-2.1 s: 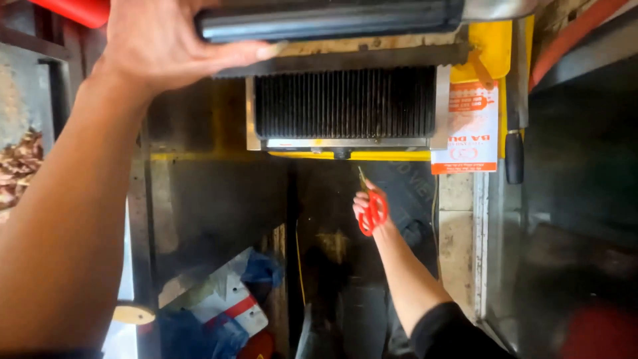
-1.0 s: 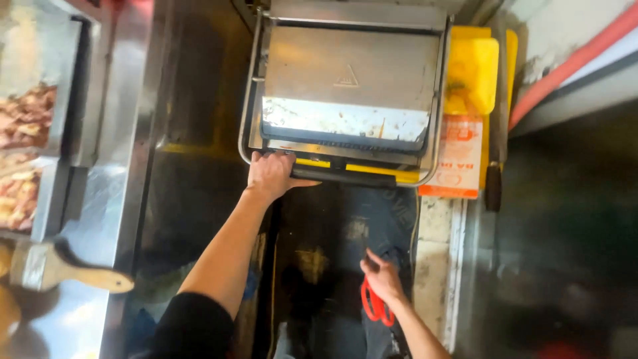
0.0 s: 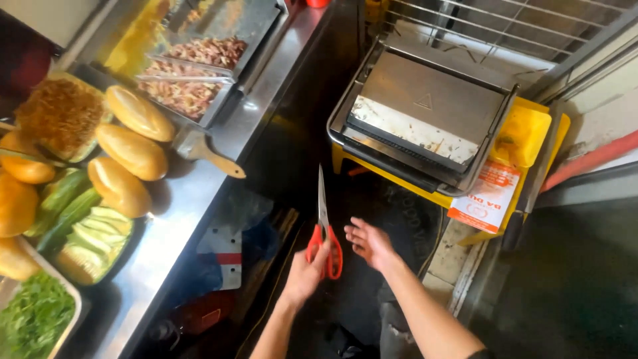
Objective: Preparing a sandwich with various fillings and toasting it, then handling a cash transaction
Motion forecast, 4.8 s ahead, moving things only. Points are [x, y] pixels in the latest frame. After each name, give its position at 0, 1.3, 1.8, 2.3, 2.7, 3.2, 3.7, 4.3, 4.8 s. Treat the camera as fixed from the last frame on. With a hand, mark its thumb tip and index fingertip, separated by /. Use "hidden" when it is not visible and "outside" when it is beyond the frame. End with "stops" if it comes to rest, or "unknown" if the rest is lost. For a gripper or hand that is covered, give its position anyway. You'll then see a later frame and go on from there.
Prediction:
red-handled scissors: [323, 225] hidden outside outside outside outside outside outside outside

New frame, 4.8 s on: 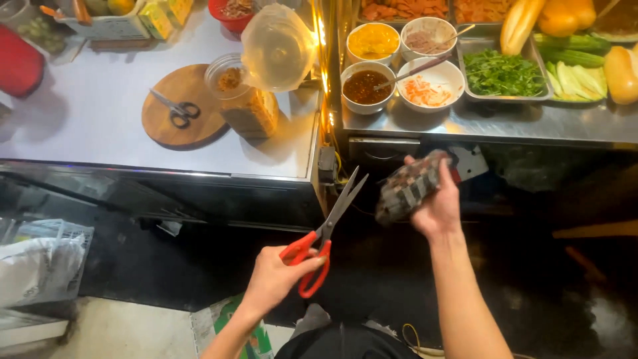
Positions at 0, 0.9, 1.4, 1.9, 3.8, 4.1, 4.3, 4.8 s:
red-handled scissors: [325, 232] [223, 220] [283, 182] [526, 172] hidden outside outside [513, 168]
dark checkered cloth: [411, 186] [324, 162] [289, 123] [289, 123] hidden hidden hidden hidden
left hand: [321, 256]/[314, 257] [198, 240]/[206, 225] [268, 197]/[272, 193] [499, 166]/[500, 187] unknown
right hand: [438, 156]/[418, 162] [317, 140]/[316, 145] [308, 171]/[296, 169] [537, 207]/[522, 183] outside outside outside outside

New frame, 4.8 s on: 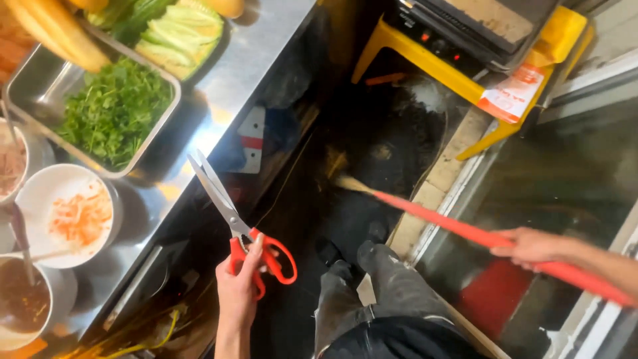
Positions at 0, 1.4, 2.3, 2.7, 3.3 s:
red-handled scissors: [237, 225] [312, 179] [297, 104] [289, 91] [392, 46]
red-handled broom: [478, 236] [410, 229] [384, 271] [364, 251] [535, 206]
left hand: [260, 239]/[272, 250] [336, 195]/[333, 203] [298, 129]/[296, 142] [289, 115]/[289, 127] [390, 72]/[382, 87]
right hand: [494, 249]/[489, 232] [431, 232]/[424, 229] [391, 306]/[390, 304] [372, 239]/[373, 238] [578, 193]/[546, 184]

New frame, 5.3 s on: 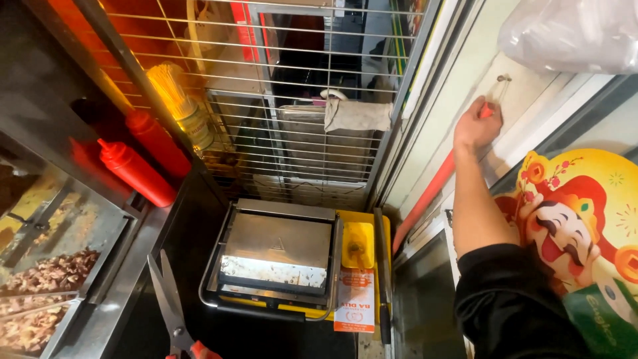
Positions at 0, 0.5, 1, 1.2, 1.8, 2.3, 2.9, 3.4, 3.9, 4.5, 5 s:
red-handled scissors: hidden [175, 343] outside outside outside outside outside outside outside outside outside
red-handled broom: [439, 179] hidden hidden hidden hidden hidden hidden outside hidden hidden hidden
right hand: [482, 96]/[481, 105] [250, 304]/[244, 288] outside outside outside outside outside outside outside outside outside

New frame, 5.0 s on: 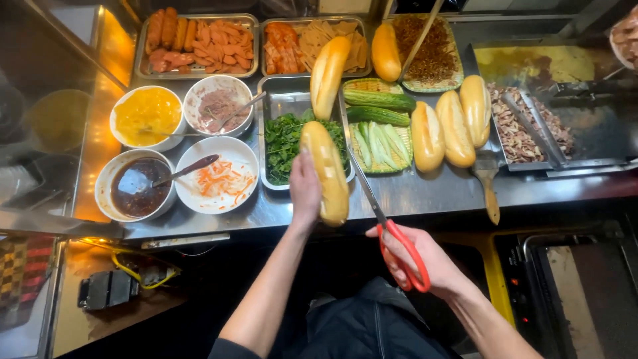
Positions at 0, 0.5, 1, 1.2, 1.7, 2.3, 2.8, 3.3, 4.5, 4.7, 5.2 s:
red-handled scissors: [383, 220] [442, 176] stops
baguette roll: [326, 173] [355, 181] [357, 188] [335, 192] [269, 176] [180, 153] [185, 140] [113, 173] [82, 181] [89, 181] [85, 176]
long metal butter spoon: [171, 134] [171, 134] [171, 134] [171, 134] [171, 134] [171, 134] [171, 134] [171, 134] [158, 124] [163, 115] [154, 112]
left hand: [310, 153]/[320, 157] [379, 182]/[324, 157] [379, 227]/[344, 177] [360, 232]/[320, 184] [283, 215]/[256, 171] [177, 173]/[178, 152] [160, 149]/[141, 132] [144, 194]/[101, 181] [127, 206]/[62, 181] [131, 206]/[66, 180] [126, 200]/[62, 171]
right hand: [382, 232]/[369, 237] [419, 195]/[424, 174] [369, 208]/[357, 146] [346, 216]/[330, 148] [289, 193]/[262, 134] [206, 160]/[171, 152] [218, 148]/[190, 84] [156, 176]/[112, 120] [166, 118]/[160, 120] [177, 101]/[169, 107] [174, 96]/[167, 101]

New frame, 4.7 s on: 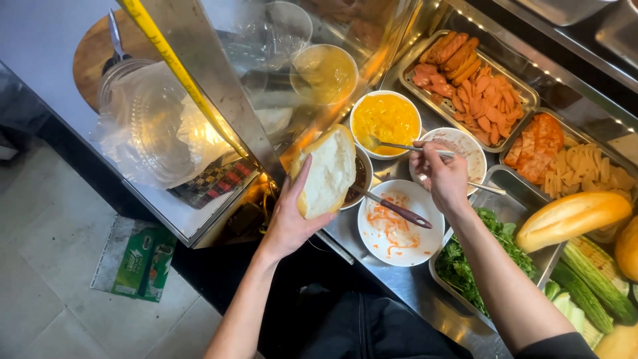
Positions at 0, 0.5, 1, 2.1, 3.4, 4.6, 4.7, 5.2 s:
baguette roll: [325, 172] [327, 167] [361, 153] [357, 177] [373, 180] [448, 175] [449, 169] [457, 180]
long metal butter spoon: [404, 147] [408, 148] [391, 202] [397, 174] [397, 174] hidden hidden hidden
long metal pâté spoon: [484, 187] [484, 187] [484, 187] [461, 182] [457, 192] [476, 182] [459, 197] [528, 165]
left hand: [334, 216]/[308, 154] [336, 210]/[313, 146] [357, 210]/[350, 134] [362, 222]/[336, 155] [382, 225]/[353, 156] [446, 229]/[439, 138] [447, 223]/[437, 128] [441, 237]/[447, 152]
right hand: [426, 146]/[414, 144] [438, 152]/[426, 147] [427, 212]/[416, 213] [483, 187]/[511, 169] [454, 190]/[446, 185] [484, 210]/[479, 197] [472, 239]/[463, 226] [551, 180]/[538, 169]

